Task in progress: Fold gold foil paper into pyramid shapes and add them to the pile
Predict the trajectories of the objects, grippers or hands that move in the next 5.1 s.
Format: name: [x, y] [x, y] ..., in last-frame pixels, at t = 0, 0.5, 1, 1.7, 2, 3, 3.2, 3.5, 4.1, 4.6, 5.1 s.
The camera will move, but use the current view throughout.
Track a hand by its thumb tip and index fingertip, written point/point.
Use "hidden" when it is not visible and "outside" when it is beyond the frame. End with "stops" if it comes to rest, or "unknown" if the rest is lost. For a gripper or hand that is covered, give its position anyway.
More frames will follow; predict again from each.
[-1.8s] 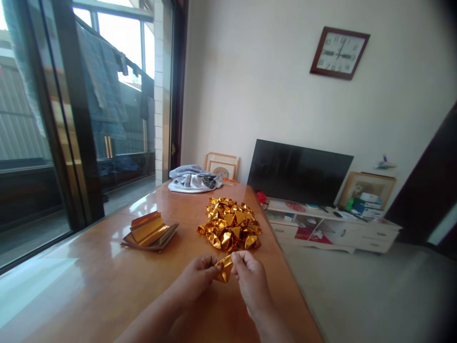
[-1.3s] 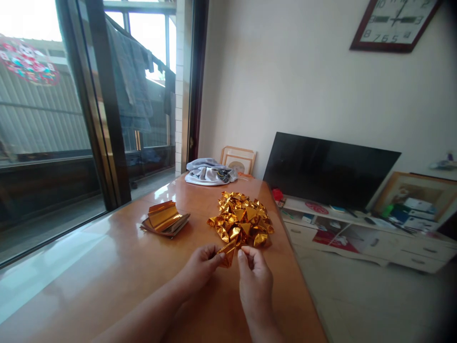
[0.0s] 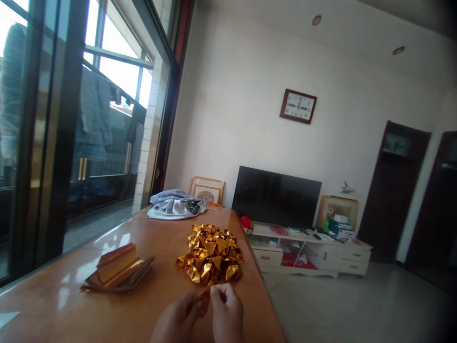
left hand: [206, 302]/[203, 314] [205, 305]/[205, 310] [205, 303]/[205, 311] [207, 301]/[205, 311] [209, 302]/[208, 312] [200, 306]/[206, 297] [200, 307]/[206, 296] [198, 304]/[204, 292] [197, 293]/[200, 292] [197, 291]/[199, 295] [201, 297]/[204, 291]
right hand: [215, 285]/[212, 294] [216, 292]/[215, 298] [217, 287]/[216, 295] [215, 286]/[215, 295] [220, 283]/[217, 287] [225, 283]/[226, 287] [225, 283]/[227, 287] [223, 284]/[225, 286] [219, 286]/[220, 291] [214, 295]/[216, 291] [218, 296]/[217, 293]

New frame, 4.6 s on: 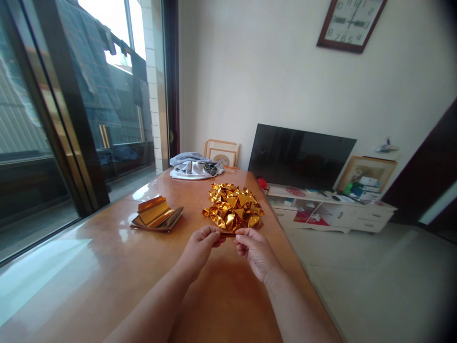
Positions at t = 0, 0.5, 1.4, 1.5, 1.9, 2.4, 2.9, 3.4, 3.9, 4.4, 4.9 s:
right hand: [238, 237]/[238, 234] [241, 237]/[240, 235] [237, 236]/[235, 228] [237, 237]/[234, 229] [236, 238]/[232, 229] [235, 239]/[231, 230] [235, 239]/[232, 230] [235, 240]/[229, 236] [235, 240]/[228, 235] [237, 238]/[233, 236] [237, 239]/[233, 245]

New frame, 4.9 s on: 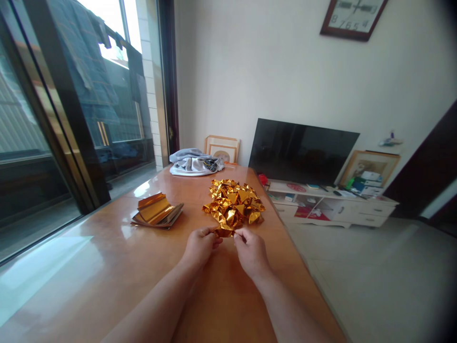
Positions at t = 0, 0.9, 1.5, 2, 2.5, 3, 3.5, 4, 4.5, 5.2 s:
folded gold foil paper: [224, 232] [219, 234] [216, 239] [217, 240] [215, 240] [219, 253] [228, 237] stops
left hand: [219, 237]/[225, 229] [215, 219]/[222, 229] [213, 219]/[214, 236] [212, 218]/[221, 236] [214, 218]/[222, 233] [224, 223]/[229, 243] [226, 231]/[233, 227] [224, 230]/[234, 231] stops
right hand: [238, 235]/[234, 241] [235, 234]/[235, 235] [230, 247]/[224, 244] [229, 244]/[225, 246] [224, 246]/[224, 243] [229, 236]/[230, 242] [240, 228]/[240, 233] [238, 230]/[238, 238] [237, 235]/[236, 241] [240, 237]/[237, 243]

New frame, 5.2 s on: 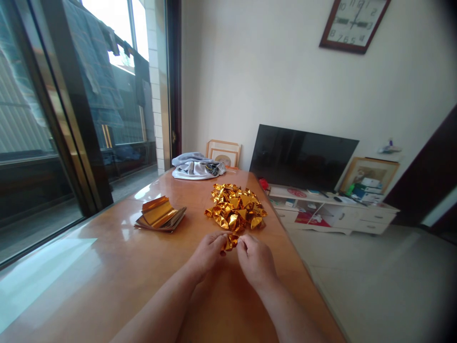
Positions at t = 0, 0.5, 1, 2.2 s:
left hand: [230, 236]/[236, 236] [229, 237]/[235, 241] [210, 217]/[217, 227] [172, 218]/[176, 216]
right hand: [243, 242]/[239, 248] [242, 243]/[241, 249] [242, 234]/[244, 243] [233, 198]/[235, 203]

